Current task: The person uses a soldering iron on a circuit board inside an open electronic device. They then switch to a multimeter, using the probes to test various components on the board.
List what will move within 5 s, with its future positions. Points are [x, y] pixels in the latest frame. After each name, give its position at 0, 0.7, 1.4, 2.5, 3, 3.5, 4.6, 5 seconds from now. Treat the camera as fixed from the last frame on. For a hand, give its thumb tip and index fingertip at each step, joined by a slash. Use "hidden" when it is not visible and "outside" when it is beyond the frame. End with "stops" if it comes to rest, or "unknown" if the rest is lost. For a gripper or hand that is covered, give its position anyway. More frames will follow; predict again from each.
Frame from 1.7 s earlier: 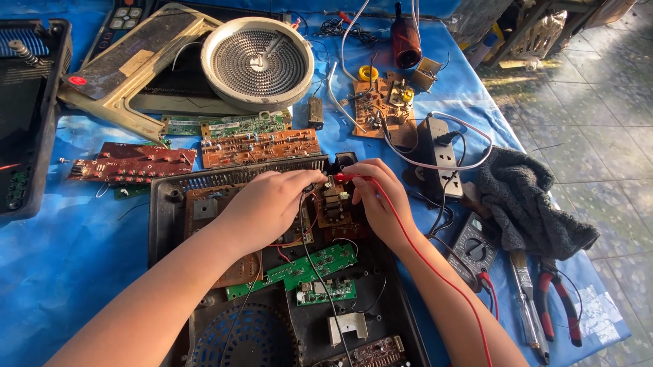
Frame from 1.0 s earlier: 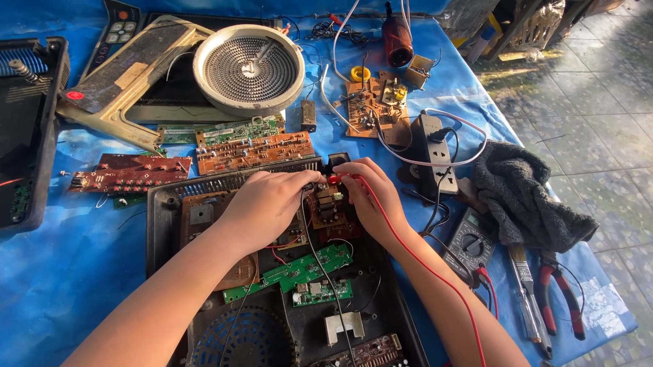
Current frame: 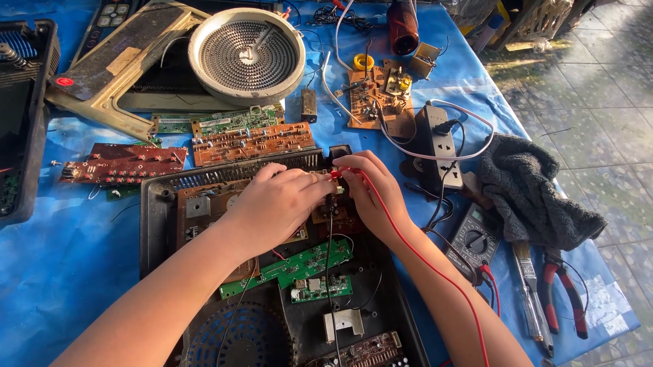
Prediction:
left hand: [316, 199]/[327, 189] [308, 186]/[316, 177] [317, 212]/[323, 205] [299, 191]/[321, 178] [303, 191]/[319, 180] [308, 188]/[320, 175] [320, 186]/[333, 177] [306, 180]/[320, 168]
right hand: [346, 170]/[333, 161] [352, 167]/[340, 157] [351, 168]/[337, 161] [357, 166]/[346, 154] [352, 169]/[341, 161] [339, 171]/[333, 165] [338, 171]/[331, 162] [340, 172]/[333, 168]

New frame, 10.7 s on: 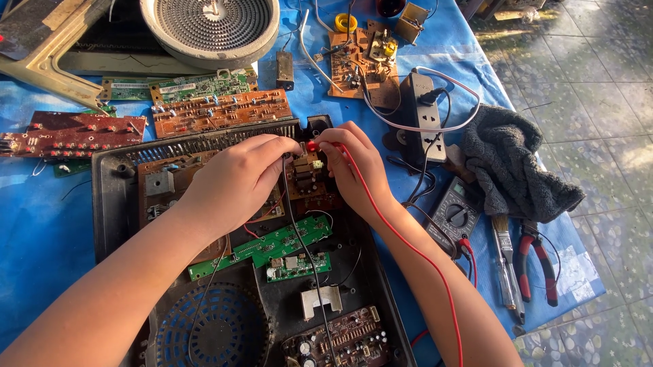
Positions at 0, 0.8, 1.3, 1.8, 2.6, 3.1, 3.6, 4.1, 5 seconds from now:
red multimeter probe: [315, 147] [318, 148] [313, 147] [315, 150] [314, 150] [313, 146] [313, 148] [311, 149] [332, 153]
right hand: [325, 142]/[316, 142] [328, 141]/[318, 138] [321, 144]/[309, 142] [322, 144]/[312, 141] [317, 145]/[306, 141] [321, 143]/[309, 138] [318, 145]/[307, 140] [315, 146]/[304, 141] [340, 138]/[327, 130]

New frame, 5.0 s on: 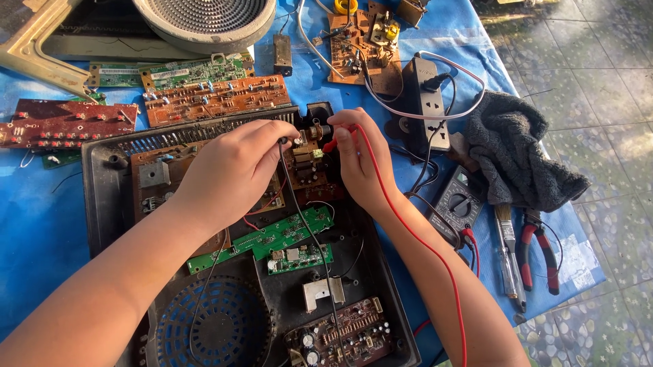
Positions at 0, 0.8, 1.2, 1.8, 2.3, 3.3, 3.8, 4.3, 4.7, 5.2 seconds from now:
red multimeter probe: [335, 142] [330, 141] [329, 143] [329, 144] [328, 142] [317, 138] [330, 136] [326, 144] [347, 148] [347, 145]
black multimeter probe: [285, 141] [284, 139] [284, 141] [287, 143] [284, 142] [280, 137] [272, 134] [275, 138] [275, 142] [272, 146]
left hand: [275, 143]/[295, 136] [276, 142]/[296, 136] [277, 142]/[297, 136] [281, 146]/[298, 137] [281, 146]/[298, 138] [280, 143]/[292, 138] [272, 141]/[282, 137] [274, 146]/[284, 146] [280, 154]/[288, 144] [283, 157]/[288, 148]
right hand: [343, 125]/[329, 117] [340, 127]/[325, 120] [339, 129]/[323, 121] [337, 130]/[322, 122] [341, 129]/[327, 117] [334, 128]/[314, 125] [347, 135]/[329, 130] [337, 143]/[320, 139] [363, 144]/[346, 133] [361, 142]/[340, 139]

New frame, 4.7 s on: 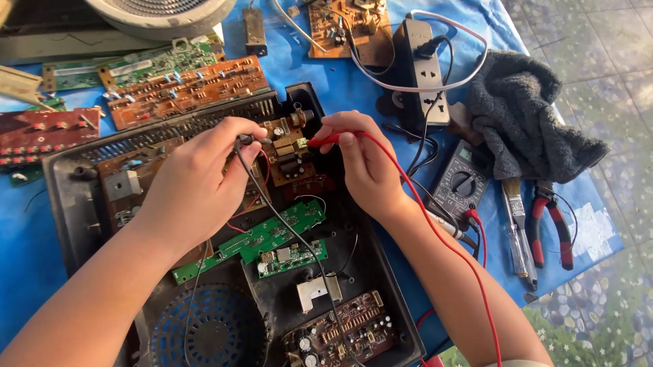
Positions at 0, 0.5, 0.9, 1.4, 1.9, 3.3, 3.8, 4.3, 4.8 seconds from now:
right hand: [346, 133]/[327, 122] [344, 132]/[320, 129] [344, 133]/[321, 134] [345, 135]/[321, 134] [344, 135]/[317, 138] [353, 136]/[328, 137] stops

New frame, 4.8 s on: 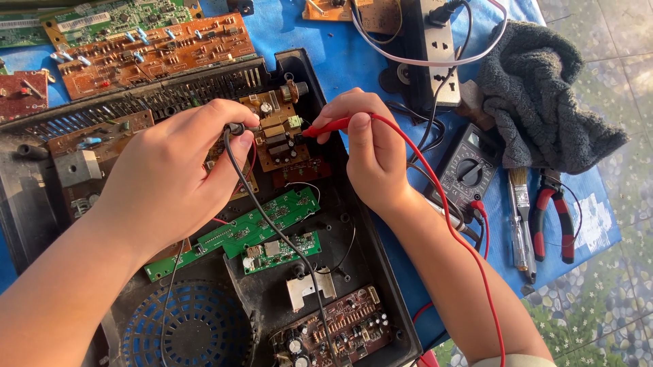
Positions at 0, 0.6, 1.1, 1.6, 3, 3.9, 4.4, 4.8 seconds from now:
red multimeter probe: [328, 126] [331, 129] [334, 130] [334, 133] [313, 125] stops
black multimeter probe: [237, 128] [237, 128] [238, 129] [238, 130] [234, 122] [247, 144] [233, 122] [228, 120]
left hand: [245, 145]/[255, 131] [245, 145]/[255, 130] [245, 143]/[252, 128] [246, 144]/[253, 129] [241, 140]/[254, 125] [234, 153]/[256, 135] [230, 137]/[242, 111] [228, 140]/[235, 111]
right hand: [359, 115]/[326, 116] [362, 113]/[330, 116] [367, 113]/[336, 109] [363, 114]/[335, 112] [343, 111]/[313, 117] stops

